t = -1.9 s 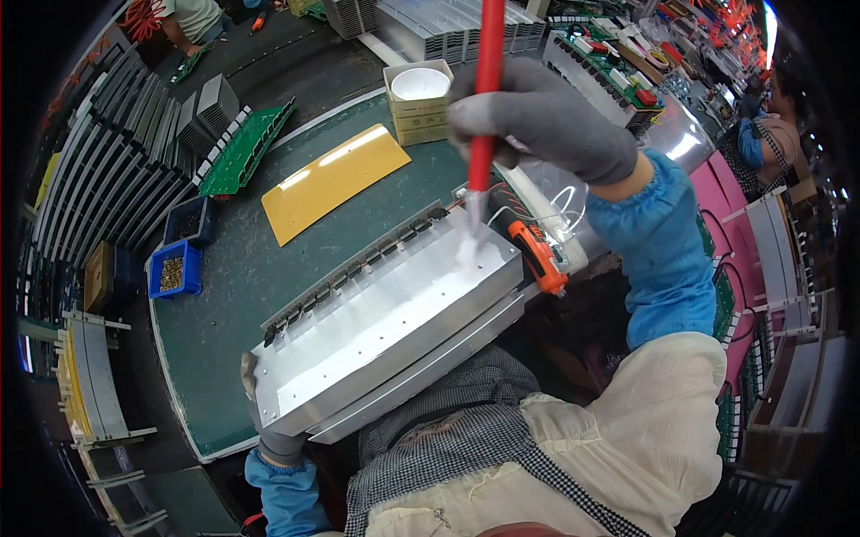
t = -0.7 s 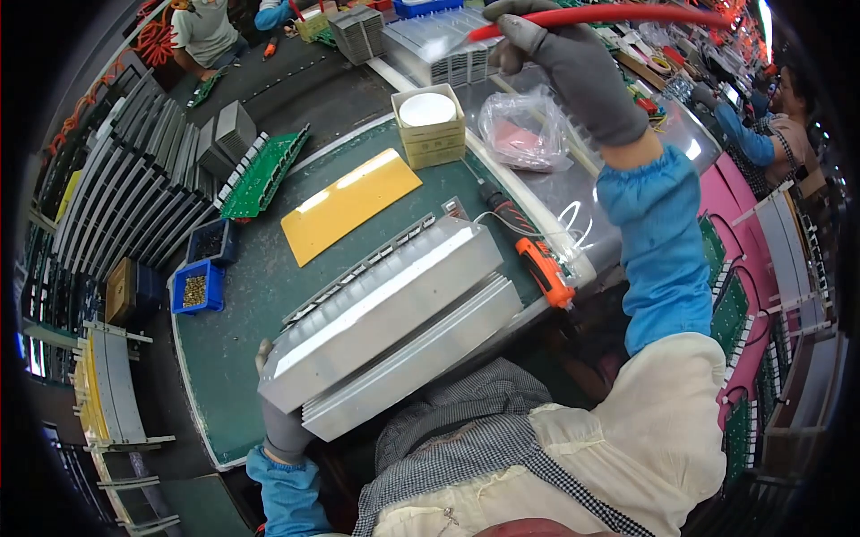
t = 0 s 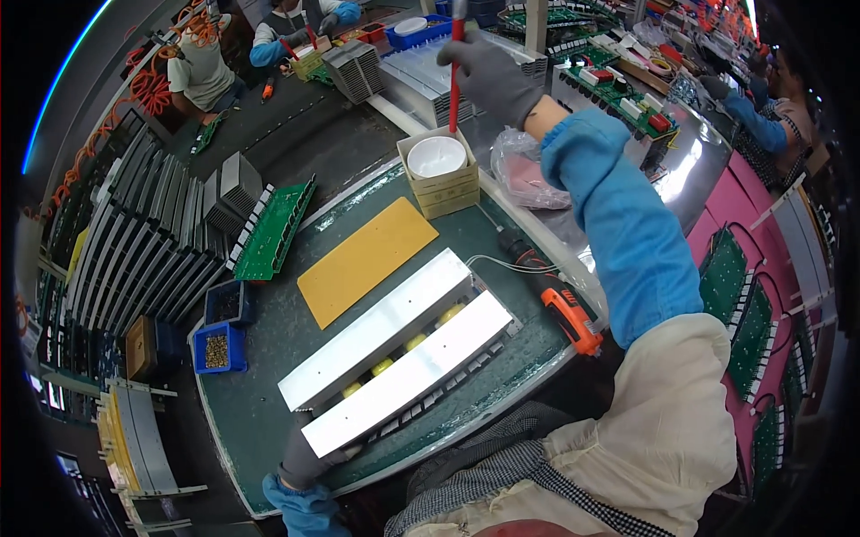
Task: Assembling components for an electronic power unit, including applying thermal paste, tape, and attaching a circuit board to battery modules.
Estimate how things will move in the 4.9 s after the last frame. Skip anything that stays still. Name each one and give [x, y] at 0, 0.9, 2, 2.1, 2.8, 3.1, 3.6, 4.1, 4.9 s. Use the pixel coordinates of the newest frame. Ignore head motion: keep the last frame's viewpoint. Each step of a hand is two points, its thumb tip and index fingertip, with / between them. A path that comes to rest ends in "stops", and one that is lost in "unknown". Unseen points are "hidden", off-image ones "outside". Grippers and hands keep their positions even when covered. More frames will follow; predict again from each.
red-handled brush: [456, 74] [448, 95] stops
pink insulating strip: hidden hidden hidden hidden hidden hidden [561, 162] [560, 158] [555, 400]
left hand: [362, 450]/[324, 391] [314, 468]/[277, 456] [305, 461]/[285, 453] [304, 461]/[285, 452] [302, 460]/[284, 452] [303, 461]/[284, 452] [304, 460]/[285, 452] [298, 467]/[277, 458] [495, 487]/[446, 417]
right hand: [461, 68]/[446, 61] [541, 164]/[538, 161] [547, 168]/[556, 163] [546, 168]/[557, 163] [558, 165]/[562, 165] [561, 165]/[561, 162] [564, 161]/[565, 155] [567, 144]/[568, 136] [589, 400]/[617, 257]

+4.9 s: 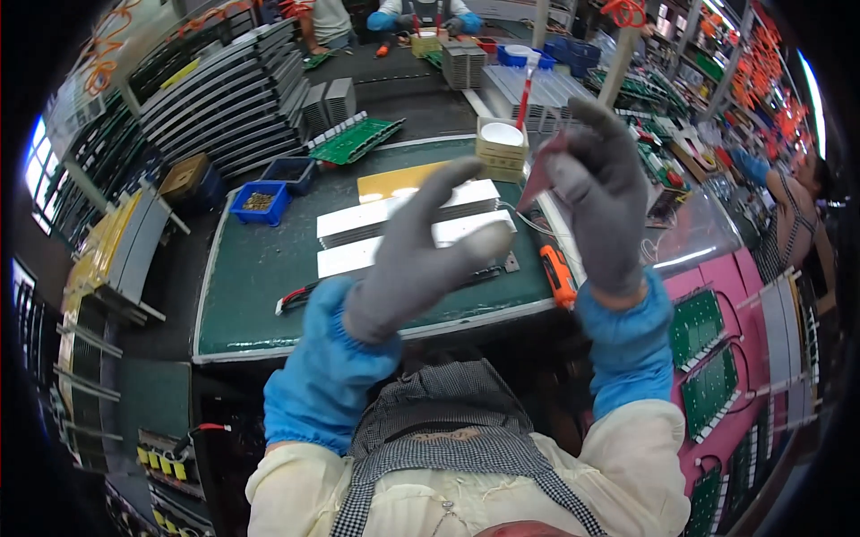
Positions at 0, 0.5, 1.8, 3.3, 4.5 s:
pink insulating strip: [540, 172] [468, 257] [429, 266] [432, 255] [425, 256]
left hand: [490, 233]/[476, 180] [423, 298]/[438, 297] [356, 288]/[345, 290] [360, 271]/[318, 269] [349, 273]/[305, 263]
right hand: [556, 158]/[571, 103] [530, 212]/[529, 182] [499, 249]/[527, 225] [512, 237]/[537, 212] [497, 237]/[523, 210]

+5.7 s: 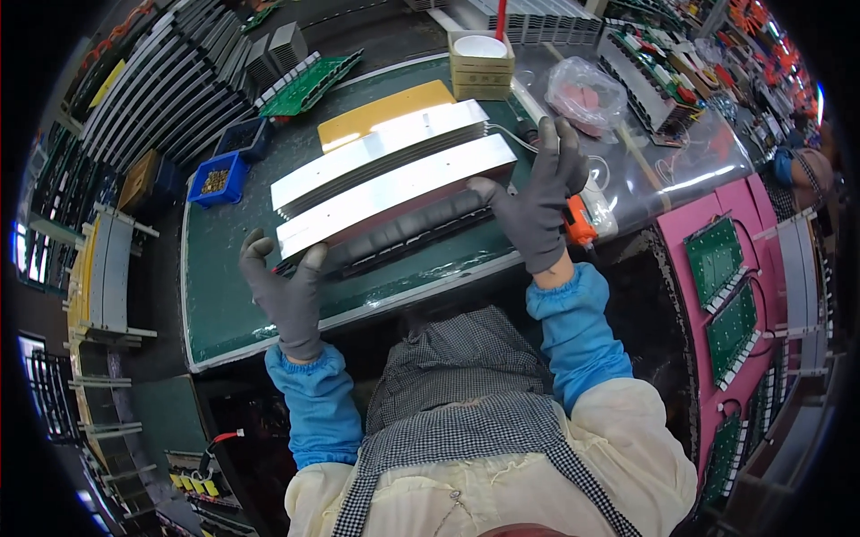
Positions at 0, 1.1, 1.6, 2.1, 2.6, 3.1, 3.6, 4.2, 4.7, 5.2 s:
pink insulating strip: hidden [585, 81] [638, 77] [577, 238] [514, 132] [368, 109] [373, 132] [383, 139] [378, 133] [369, 135]
left hand: [325, 247]/[271, 242] [257, 298]/[240, 291] [247, 298]/[230, 289] [560, 215]/[550, 113] [442, 123]/[445, 136] [301, 142]/[303, 139] [302, 158]/[314, 152] [305, 167]/[325, 164] [290, 174]/[313, 169] [298, 192]/[303, 175]
right hand: [473, 182]/[549, 122] [601, 76]/[604, 63] [670, 50]/[669, 35] [558, 190]/[498, 118] [570, 141]/[520, 65] [453, 83]/[425, 61] [447, 97]/[436, 100] [465, 102]/[453, 110] [473, 101]/[444, 91] [466, 139]/[431, 74]

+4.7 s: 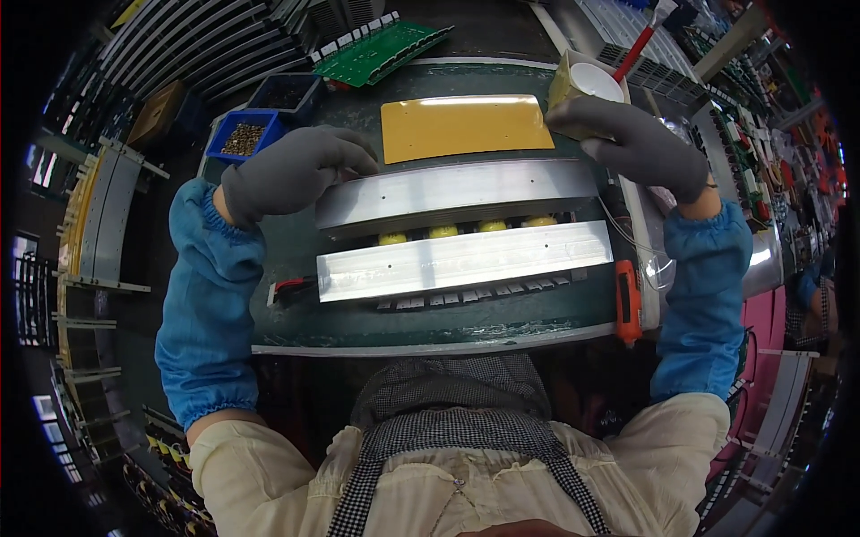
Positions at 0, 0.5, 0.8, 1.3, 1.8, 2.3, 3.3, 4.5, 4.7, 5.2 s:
left hand: [338, 172]/[369, 173] [350, 215]/[354, 177] [356, 215]/[361, 176] [354, 218]/[359, 176] [352, 217]/[358, 177] [359, 212]/[369, 177] [343, 205]/[344, 163] [256, 254]/[251, 234] [249, 269]/[244, 250] [257, 285]/[252, 264]
right hand: [585, 160]/[555, 132] [563, 203]/[549, 107] [569, 199]/[557, 113] [568, 199]/[557, 118] [566, 200]/[553, 115] [409, 215]/[351, 139] [572, 182]/[569, 112] [535, 152]/[505, 88] [539, 139]/[507, 72] [565, 119]/[560, 107]

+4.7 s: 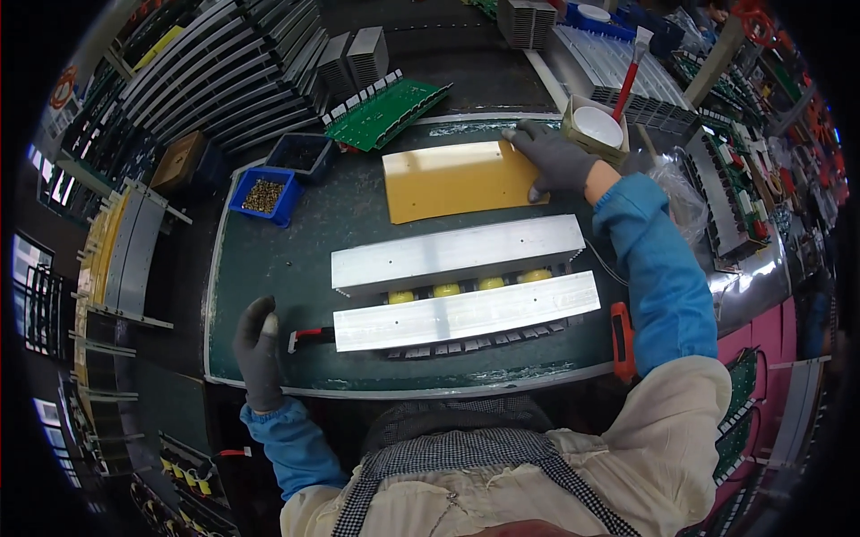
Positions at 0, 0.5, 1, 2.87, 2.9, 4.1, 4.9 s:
yellow insulating sheet: [464, 180] [470, 188] [487, 186] [477, 276] [478, 276] [467, 272] [467, 272]
left hand: [273, 316]/[268, 298] [281, 331]/[276, 312] [261, 329]/[259, 307] [348, 278]/[329, 245] [352, 277]/[332, 243] [306, 168]/[313, 151] [303, 133]/[313, 133]
right hand: [537, 191]/[504, 129] [556, 174]/[551, 162] [565, 168]/[561, 165] [585, 244]/[579, 215] [585, 244]/[579, 215] [595, 243]/[594, 212] [617, 240]/[612, 198]

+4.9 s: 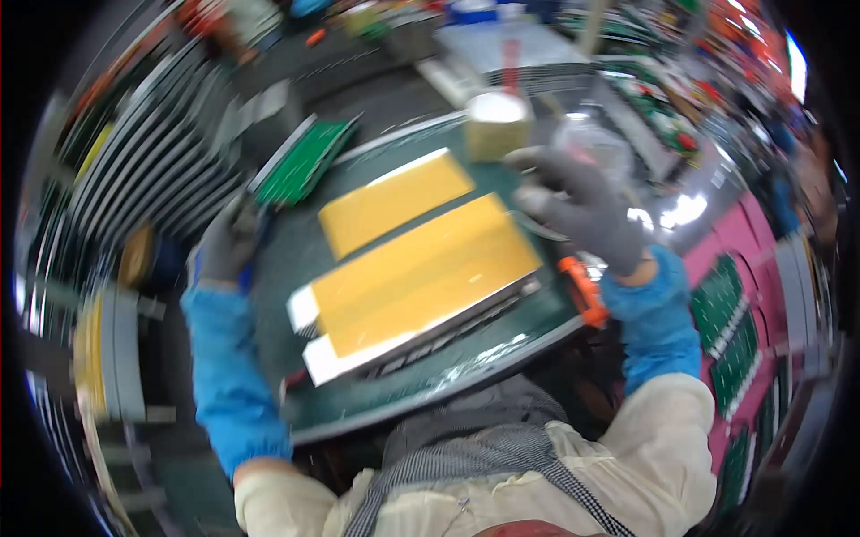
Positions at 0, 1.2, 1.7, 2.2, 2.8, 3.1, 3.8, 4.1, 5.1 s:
small black screw: hidden [318, 298] [338, 290] [333, 289] stops
left hand: [230, 208]/[239, 205] [282, 265]/[304, 269] [259, 293]/[273, 275] [262, 280]/[281, 273] [265, 283]/[280, 270] [251, 300]/[253, 273] [250, 318]/[246, 271] [261, 326]/[252, 270] [247, 231]/[240, 224]
right hand: [521, 202]/[503, 167] [328, 279]/[297, 241] [338, 270]/[317, 257] [331, 275]/[313, 270] [294, 277]/[261, 250] [316, 255]/[288, 231] [280, 306]/[228, 281] [281, 312]/[238, 284] [470, 216]/[449, 192]

